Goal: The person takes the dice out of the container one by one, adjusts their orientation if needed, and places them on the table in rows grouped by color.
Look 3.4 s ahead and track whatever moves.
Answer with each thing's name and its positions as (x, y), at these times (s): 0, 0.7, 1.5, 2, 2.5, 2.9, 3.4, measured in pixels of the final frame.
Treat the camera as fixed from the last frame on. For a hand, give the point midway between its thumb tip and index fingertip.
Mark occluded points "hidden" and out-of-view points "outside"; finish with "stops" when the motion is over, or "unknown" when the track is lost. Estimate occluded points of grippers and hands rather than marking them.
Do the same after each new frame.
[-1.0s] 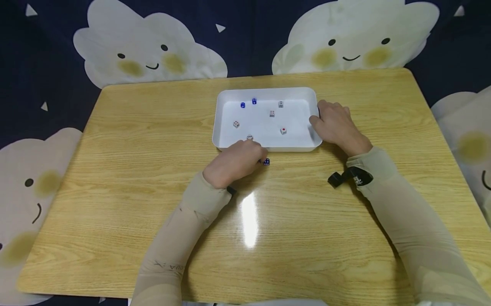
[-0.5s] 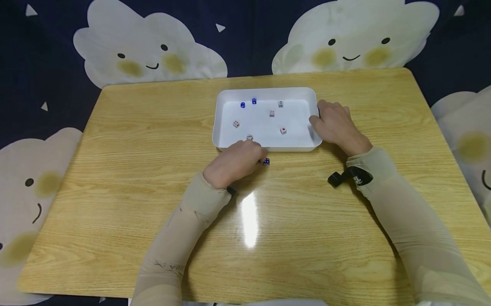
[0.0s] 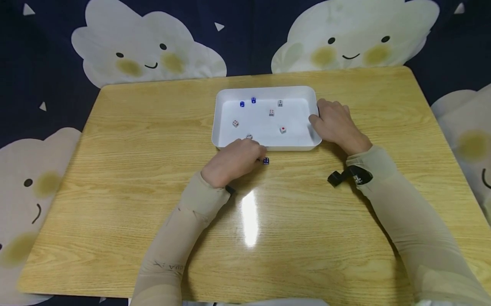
left hand: (260, 162) (262, 147) (247, 114) (245, 107) stops

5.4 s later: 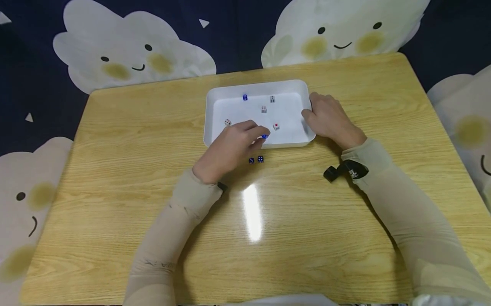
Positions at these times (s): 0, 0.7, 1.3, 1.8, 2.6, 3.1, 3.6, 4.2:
blue die: (264, 136) (276, 150) (276, 154) (275, 157) (273, 158) stops
left hand: (268, 139) (279, 153) (279, 156) (277, 158) (274, 159) (272, 159) (275, 158) (266, 126)

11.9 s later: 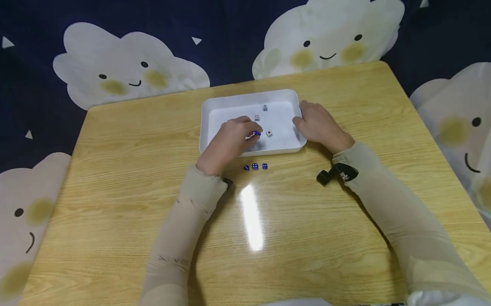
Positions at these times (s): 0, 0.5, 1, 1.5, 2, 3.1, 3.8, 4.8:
blue die: (256, 133) (262, 139) (271, 147) (273, 150) (276, 155) hidden hidden (276, 165)
left hand: (261, 135) (268, 141) (276, 149) (278, 152) (281, 157) (283, 167) (282, 168) (242, 137)

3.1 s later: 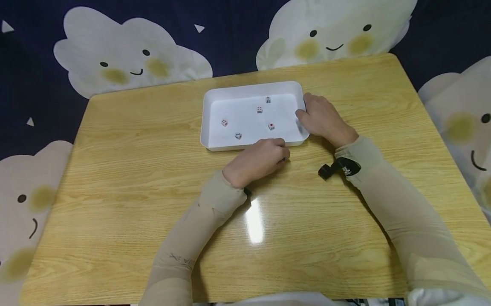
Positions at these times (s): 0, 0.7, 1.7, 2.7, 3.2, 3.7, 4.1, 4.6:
white die: (238, 136) (238, 136) hidden hidden hidden hidden (230, 133) (223, 138)
left hand: (285, 161) (284, 162) (245, 130) (242, 133) (241, 136) (240, 136) (240, 134) (233, 139)

